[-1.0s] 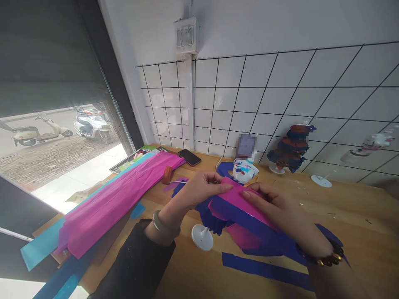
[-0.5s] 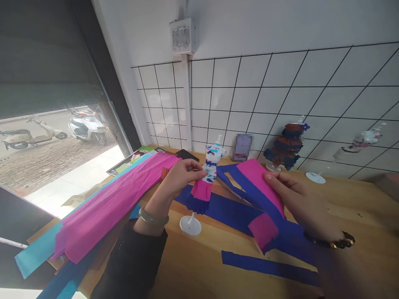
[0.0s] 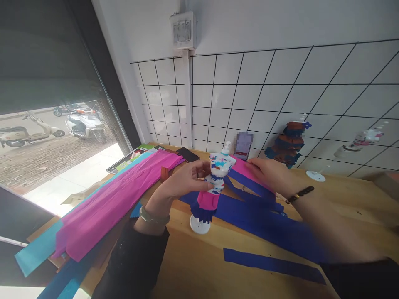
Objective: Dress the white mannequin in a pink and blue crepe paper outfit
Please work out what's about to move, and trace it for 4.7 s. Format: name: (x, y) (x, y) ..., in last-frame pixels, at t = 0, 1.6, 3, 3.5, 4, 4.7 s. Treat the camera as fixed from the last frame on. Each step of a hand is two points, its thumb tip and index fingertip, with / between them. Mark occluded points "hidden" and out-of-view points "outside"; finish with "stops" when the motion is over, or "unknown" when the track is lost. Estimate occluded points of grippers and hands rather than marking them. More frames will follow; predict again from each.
white mini mannequin with pink and blue skirt: (211, 189) (196, 191) (204, 197) stops
pink and blue layered crepe paper strip: (256, 183) (225, 273) outside stops
left hand: (214, 187)/(220, 170) (198, 191)/(202, 181) (203, 207)/(214, 170) (157, 140)/(162, 135) (183, 182)/(195, 182) (313, 279)/(287, 228)
right hand: (249, 165)/(249, 169) (226, 241)/(230, 258) (323, 281)/(321, 293) unknown

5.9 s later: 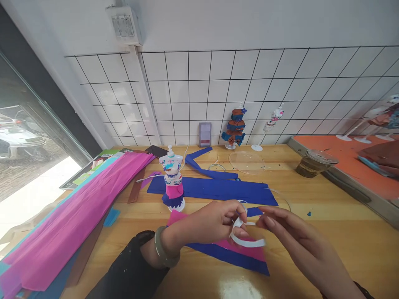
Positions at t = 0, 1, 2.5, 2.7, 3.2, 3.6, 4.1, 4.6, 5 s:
roll of white double-sided tape: (245, 228) (259, 217) (246, 223) (246, 212) (234, 190) (235, 190) (235, 195) (268, 203) (286, 204)
curled loose strip of tape: hidden hidden (284, 205) (286, 210) (284, 185) (284, 171) (279, 170) stops
right hand: (268, 223)/(258, 214) (268, 223)/(258, 212) (263, 214)/(253, 197) (253, 229)/(240, 213) unknown

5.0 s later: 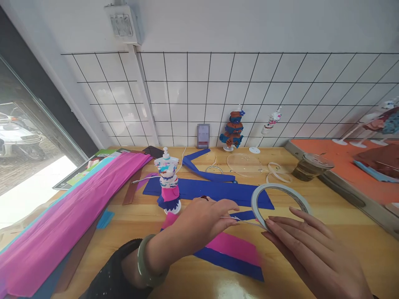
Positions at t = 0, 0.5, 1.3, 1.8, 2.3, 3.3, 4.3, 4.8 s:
white mini mannequin with pink and blue skirt: (169, 184) (169, 184) (169, 184) (169, 184) (169, 184) (171, 183) (172, 189) (175, 199)
roll of white double-sided tape: (281, 211) (245, 199) (198, 182) (196, 182) (195, 182) (197, 182) (203, 184) (196, 193)
left hand: (235, 223)/(236, 210) (221, 217)/(222, 220) (163, 186)/(165, 187) (167, 184)/(167, 186) (167, 183)/(166, 186) (167, 182)/(166, 183) (169, 182)/(167, 184) (170, 189)/(164, 190)

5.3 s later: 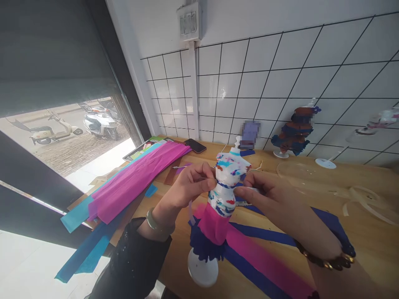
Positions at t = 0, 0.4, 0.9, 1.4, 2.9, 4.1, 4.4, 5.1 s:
white mini mannequin with pink and blue skirt: (221, 204) (226, 213) (226, 210) (223, 209) (222, 183) (223, 194) (223, 200) (231, 215)
roll of white double-sided tape: (244, 200) (249, 208) (252, 216) (248, 215) (245, 205) (254, 205) (260, 213) (271, 228)
left hand: (216, 182)/(211, 183) (223, 186)/(215, 186) (234, 189)/(223, 186) (228, 188)/(212, 185) (229, 196)/(224, 166) (229, 202)/(218, 172) (227, 208)/(220, 177) (226, 220)/(231, 190)
right hand: (232, 188)/(253, 199) (238, 193)/(254, 202) (242, 197)/(235, 200) (241, 199)/(235, 201) (235, 183)/(230, 180) (241, 183)/(240, 191) (242, 186)/(238, 193) (243, 201)/(238, 174)

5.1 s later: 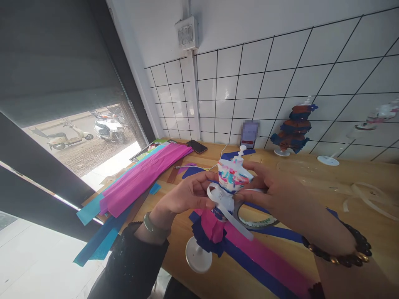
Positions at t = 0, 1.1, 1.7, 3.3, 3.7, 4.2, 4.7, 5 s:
white mini mannequin with pink and blue skirt: (221, 204) (225, 197) (231, 182) (216, 184) (219, 190) (221, 194) (220, 196) (221, 199)
roll of white double-sided tape: (256, 215) (254, 211) (256, 199) (241, 197) (247, 203) (257, 208) (254, 208) (254, 211)
left hand: (215, 207)/(223, 183) (215, 192)/(223, 174) (223, 189)/(224, 195) (221, 186)/(217, 172) (223, 190)/(219, 177) (224, 199)/(227, 183) (221, 198)/(226, 170) (220, 200)/(225, 177)
right hand: (232, 191)/(230, 169) (236, 190)/(245, 189) (238, 177)/(235, 159) (236, 179)/(228, 180) (238, 179)/(230, 183) (237, 184)/(243, 193) (234, 183)/(241, 197) (235, 182)/(240, 196)

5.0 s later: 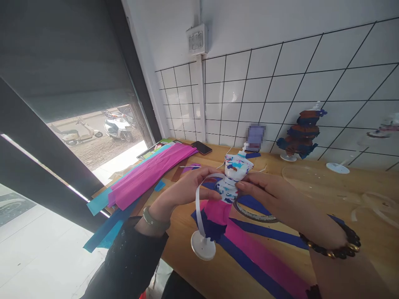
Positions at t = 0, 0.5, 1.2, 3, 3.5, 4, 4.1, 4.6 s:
white mini mannequin with pink and blue skirt: (224, 197) (228, 187) (216, 192) (176, 174) (168, 175) (159, 174) stops
roll of white double-sided tape: (256, 210) (257, 204) (246, 210) (183, 212) (173, 214) (163, 211) stops
black and yellow thread snips: hidden hidden hidden hidden (211, 205) (184, 189) (179, 186) (180, 184)
left hand: (222, 198)/(228, 176) (221, 180)/(227, 182) (222, 185)/(220, 174) (184, 180)/(186, 172) (175, 183)/(182, 175) (164, 182)/(171, 175) (164, 181)/(172, 175) (160, 180)/(169, 174)
right hand: (238, 182)/(242, 195) (239, 177)/(241, 187) (231, 182)/(230, 194) unknown

